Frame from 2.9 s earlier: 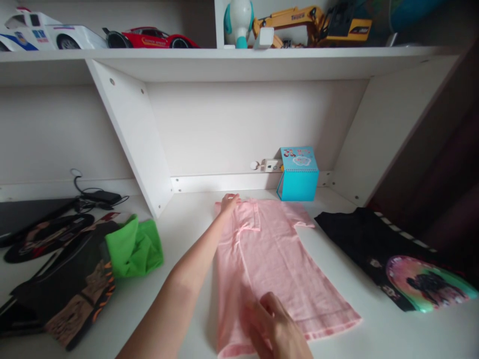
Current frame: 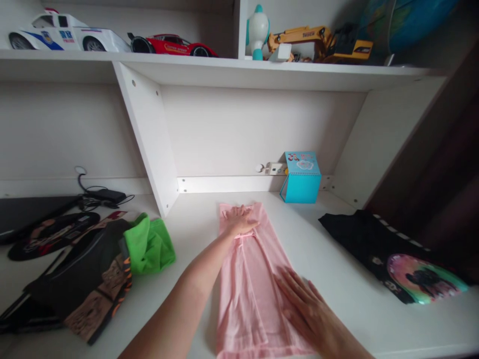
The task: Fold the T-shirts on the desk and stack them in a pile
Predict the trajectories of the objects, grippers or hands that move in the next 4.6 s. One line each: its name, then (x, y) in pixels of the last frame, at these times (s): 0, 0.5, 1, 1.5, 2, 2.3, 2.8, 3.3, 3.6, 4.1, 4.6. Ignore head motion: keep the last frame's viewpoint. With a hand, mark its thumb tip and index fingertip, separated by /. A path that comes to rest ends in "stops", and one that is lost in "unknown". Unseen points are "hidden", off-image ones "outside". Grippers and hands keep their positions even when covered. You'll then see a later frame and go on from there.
pink T-shirt: (253, 274) (255, 275) (254, 258) (254, 244) (251, 240) (254, 231) (259, 247) (267, 256) (273, 264) (267, 263) (308, 269)
left hand: (261, 223)/(252, 208) (258, 347)/(259, 297) unknown
right hand: (287, 310)/(276, 278) outside/(290, 314) unknown

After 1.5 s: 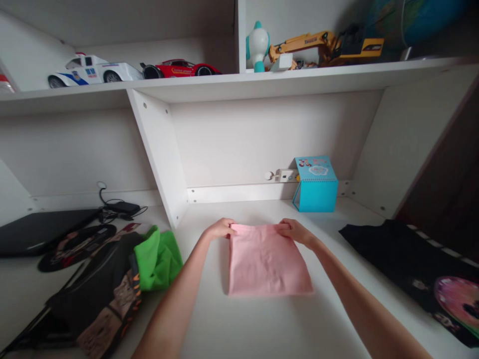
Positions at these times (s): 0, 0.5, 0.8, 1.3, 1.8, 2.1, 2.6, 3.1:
pink T-shirt: (266, 261) (262, 255) (264, 246) (271, 266) (280, 276) (288, 286) (280, 284) (329, 295)
left hand: (238, 234)/(239, 230) (232, 233)/(234, 229) (232, 220)/(236, 215) (232, 239)/(243, 231) (251, 254)/(259, 248) (259, 269)/(263, 258) (245, 271)/(246, 256) (280, 274)/(277, 258)
right hand: (276, 228)/(279, 230) (275, 227)/(276, 226) (281, 213)/(285, 213) (292, 297)/(278, 275) (297, 297)/(290, 283) (302, 301)/(298, 276) (306, 271)/(309, 278) (356, 276)/(336, 254)

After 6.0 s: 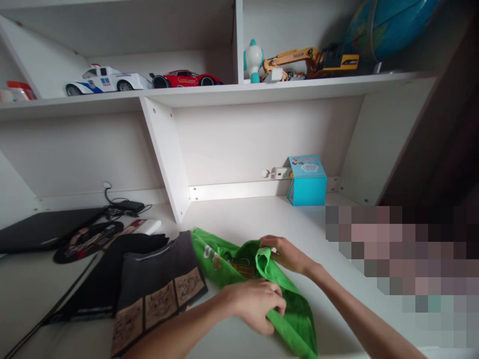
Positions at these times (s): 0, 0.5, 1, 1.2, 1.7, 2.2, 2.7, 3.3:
green T-shirt: (266, 279) (279, 168) (284, 241) (272, 178) (274, 269) (270, 268) (269, 274) (271, 277)
left hand: (273, 340)/(286, 327) (204, 176)/(203, 171) (202, 158)/(200, 159) (194, 143)/(194, 141) (238, 272)/(251, 265) (211, 225)/(212, 223) (226, 230)/(220, 221) (198, 231)/(196, 230)
right hand: (277, 252)/(261, 251) (338, 128)/(333, 128) (334, 154)/(331, 149) (345, 132)/(354, 123) unknown

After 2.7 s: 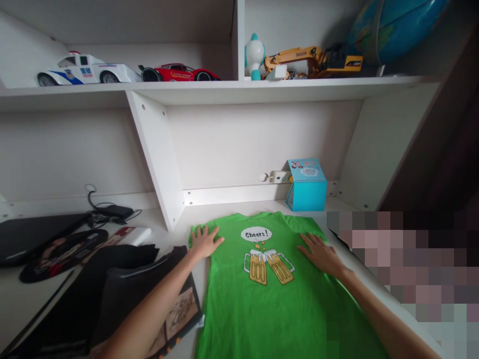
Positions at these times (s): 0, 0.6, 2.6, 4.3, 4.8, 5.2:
green T-shirt: (271, 289) (273, 292) (273, 292) (277, 288) (288, 287) (286, 287)
dark gray printed T-shirt: (166, 314) (166, 314) hidden (103, 301) stops
left hand: (224, 240)/(217, 229) (193, 242)/(190, 240) unknown
right hand: (301, 247)/(302, 235) (284, 252)/(286, 240) (286, 253)/(287, 241) (252, 329)/(241, 329) unknown

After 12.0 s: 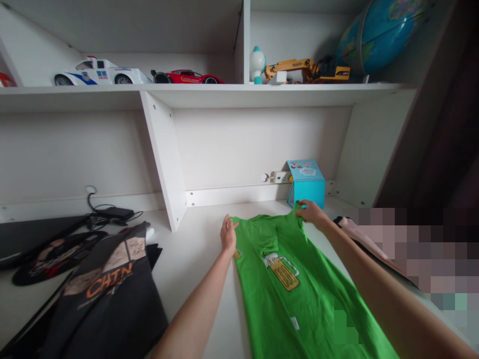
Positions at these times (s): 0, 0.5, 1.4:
green T-shirt: (293, 287) (291, 294) (276, 290)
left hand: (230, 220)/(228, 215) (238, 222)/(235, 216) (265, 227)/(266, 221)
right hand: (292, 207)/(291, 210) (305, 269)/(298, 258) (297, 320)/(292, 281)

